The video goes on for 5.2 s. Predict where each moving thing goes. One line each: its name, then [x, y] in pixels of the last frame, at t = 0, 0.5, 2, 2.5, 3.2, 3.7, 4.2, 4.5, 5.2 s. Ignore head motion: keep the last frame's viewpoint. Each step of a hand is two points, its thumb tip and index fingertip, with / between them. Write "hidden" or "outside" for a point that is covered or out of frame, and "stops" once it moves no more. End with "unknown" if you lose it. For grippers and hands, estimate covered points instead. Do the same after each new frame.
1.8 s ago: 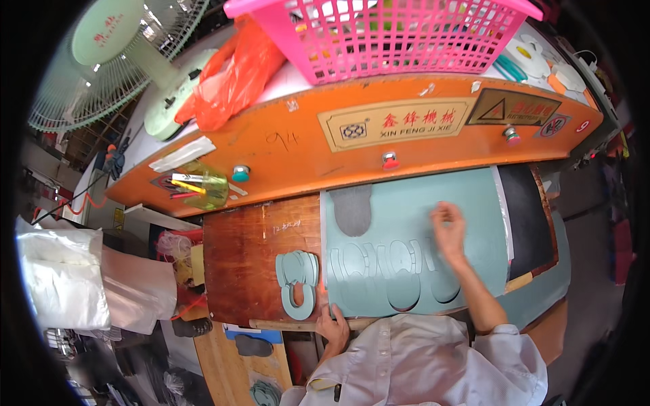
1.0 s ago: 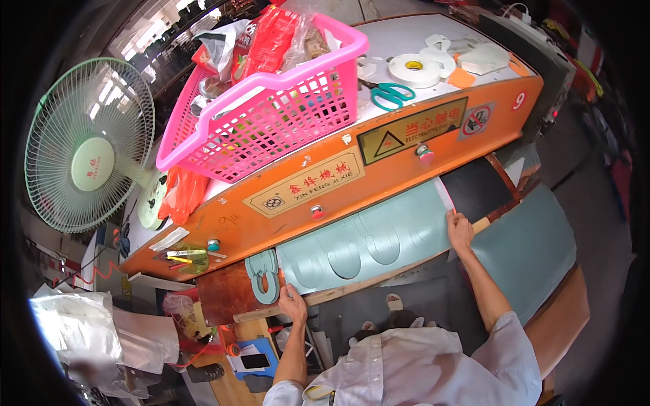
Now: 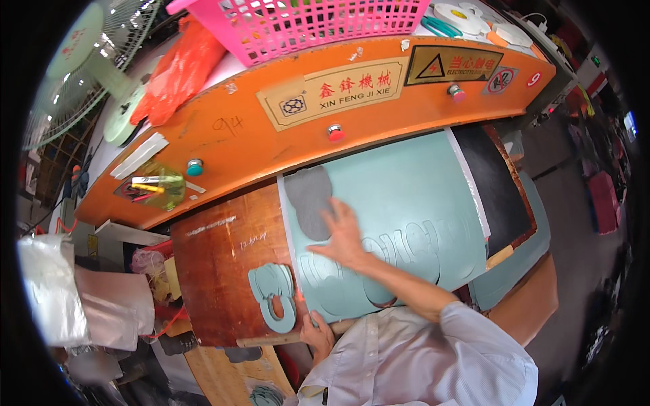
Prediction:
gray cutting die: [310, 201] [352, 190] hidden hidden [361, 167] [390, 163] [403, 153] [403, 156] [401, 163]
teal leather sheet: [388, 223] [376, 228] [376, 167] [378, 182] [380, 206] [380, 206] [387, 205] [381, 179] [369, 186]
wooden sliding cutting board: [350, 235] [345, 240] [408, 165] [398, 180] [369, 211] [369, 211] [378, 207] [382, 181] [367, 191]
left hand: [314, 313]/[310, 309] [322, 334]/[323, 336] [271, 199]/[263, 205] [276, 225]/[271, 227] [305, 330]/[311, 339] [302, 320]/[306, 329] [287, 257]/[284, 260] [273, 225]/[271, 232] [280, 229]/[280, 233]
right hand: [313, 244]/[325, 211] [366, 239]/[369, 214] [440, 163]/[443, 166] [448, 182]/[453, 180] [364, 214]/[367, 191] [385, 205]/[391, 185] [452, 111]/[455, 112] [462, 158]/[467, 157] [454, 178]/[456, 184]

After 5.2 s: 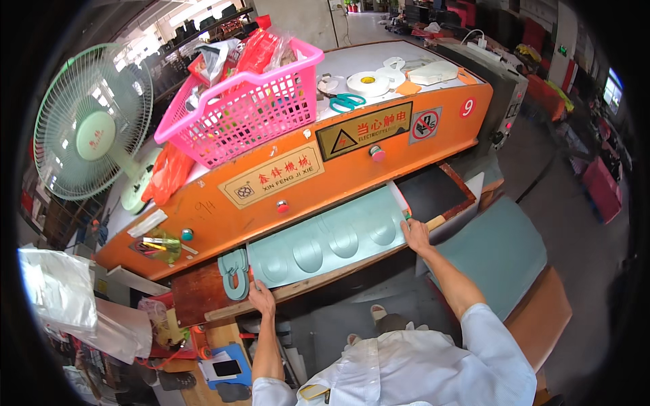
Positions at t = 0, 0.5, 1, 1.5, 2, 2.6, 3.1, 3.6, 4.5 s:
gray cutting die: [339, 219] [340, 223] [381, 221] [373, 206] hidden hidden [375, 208] [401, 239] [451, 217]
teal leather sheet: [327, 242] [343, 263] [341, 259] [338, 257] [335, 249] [328, 237] [344, 260] [357, 269] [357, 261]
wooden sliding cutting board: [325, 246] [340, 265] [341, 260] [338, 262] [334, 255] [325, 240] [339, 265] [346, 271] [346, 271]
left hand: [258, 280]/[259, 284] [274, 341]/[278, 349] [280, 374]/[288, 384] [272, 333]/[276, 338] [256, 288]/[255, 292] [251, 277]/[250, 281] [276, 332]/[266, 329] [349, 306]/[343, 295] [360, 289]/[357, 276]
right hand: [401, 222]/[408, 227] [342, 253]/[352, 229] [387, 251]/[391, 232] [374, 217]/[381, 205] [399, 203]/[402, 201] [399, 222]/[403, 226] [422, 252]/[428, 250] [407, 262]/[415, 241] [424, 292]/[427, 297]

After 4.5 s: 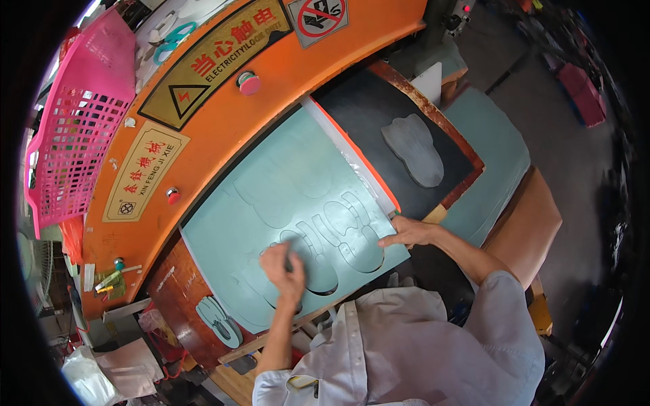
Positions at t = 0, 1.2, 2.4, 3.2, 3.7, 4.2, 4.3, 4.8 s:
bunch of teal U-shaped cutouts: hidden [318, 223] [271, 239] [222, 259] [246, 259] [233, 259] stops
left hand: [296, 255]/[286, 242] [196, 272]/[186, 260] [269, 258]/[271, 245] [244, 280]/[233, 263] [257, 280]/[257, 269] [229, 271]/[235, 265] stops
right hand: [379, 242]/[386, 246] [343, 244]/[347, 239] [301, 247]/[309, 238] [286, 286]/[289, 281] [281, 279]/[288, 285] [238, 277]/[247, 285] [235, 276]/[245, 288] [241, 278]/[247, 292]

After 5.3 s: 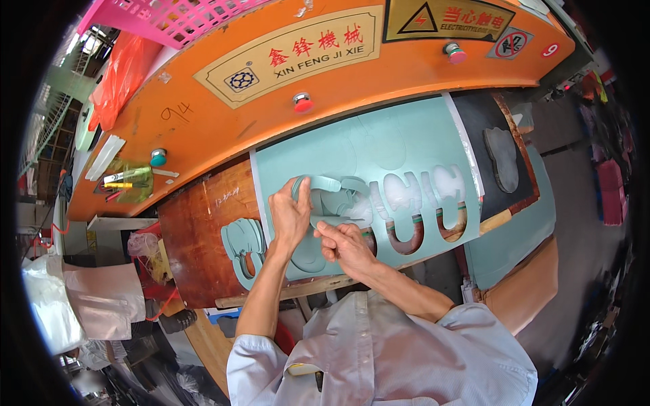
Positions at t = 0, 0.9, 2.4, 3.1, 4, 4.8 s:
bunch of teal U-shaped cutouts: [327, 198] [324, 199] [242, 183] [265, 209] stops
left hand: [308, 179]/[308, 182] [317, 185]/[320, 195] [231, 164]/[232, 163] [236, 179]/[238, 196] [241, 185]/[245, 199] [245, 202]/[252, 204]
right hand: [320, 221]/[316, 240] [310, 211]/[309, 226] [331, 257]/[334, 254] [297, 207]/[301, 201] [309, 180]/[309, 171] [306, 188]/[302, 183]

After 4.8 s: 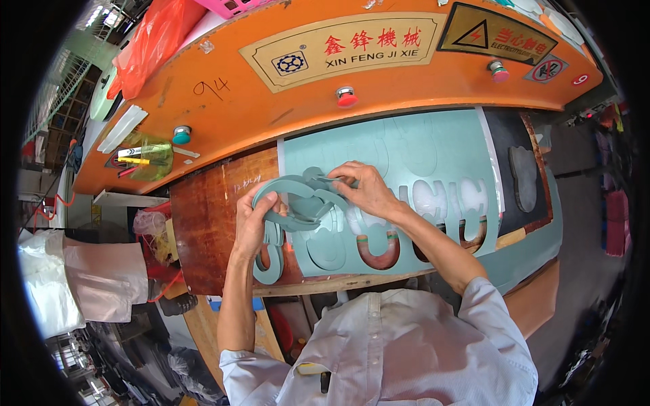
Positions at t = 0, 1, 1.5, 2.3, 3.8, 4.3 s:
bunch of teal U-shaped cutouts: [297, 200] [292, 203] [291, 202] [318, 213] [263, 194] [235, 187]
left hand: [273, 192]/[280, 195] [270, 193]/[278, 194] [277, 207]/[282, 196] [320, 267]/[327, 241] [255, 188]/[261, 194] [205, 174]/[213, 192]
right hand: [335, 184]/[330, 178] [326, 203]/[325, 197] [309, 212]/[302, 184] [363, 267]/[365, 262] [323, 229]/[332, 224] [322, 221]/[330, 223]

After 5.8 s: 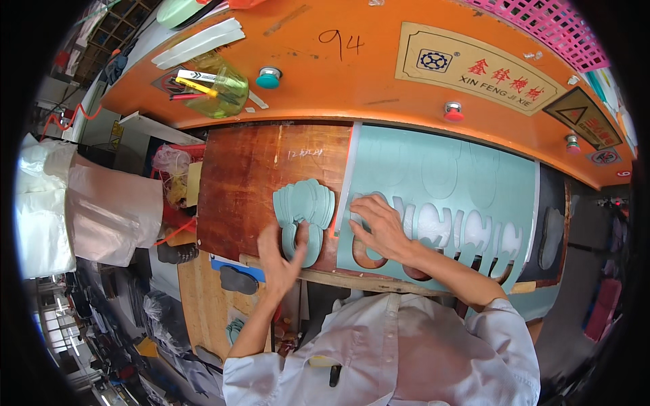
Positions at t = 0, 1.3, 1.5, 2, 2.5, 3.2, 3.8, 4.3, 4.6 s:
teal leather sheet: [442, 205] [442, 205] [442, 205] [442, 205] [440, 201] [441, 219] [444, 217] [451, 211] [456, 213]
left hand: [299, 246]/[275, 224] [291, 205]/[274, 193] [293, 205]/[277, 193] [295, 213]/[268, 196] [309, 252]/[286, 232] [313, 268]/[304, 281] [324, 258]/[316, 259] [510, 263]/[508, 248] [500, 231]/[492, 236]
right hand: [352, 227]/[352, 210] [311, 219]/[321, 196] [313, 210]/[325, 186] [340, 215]/[341, 191] [513, 275]/[525, 271] [511, 284]/[501, 291] [508, 273]/[501, 277] [514, 261]/[504, 259] [512, 269]/[516, 265]

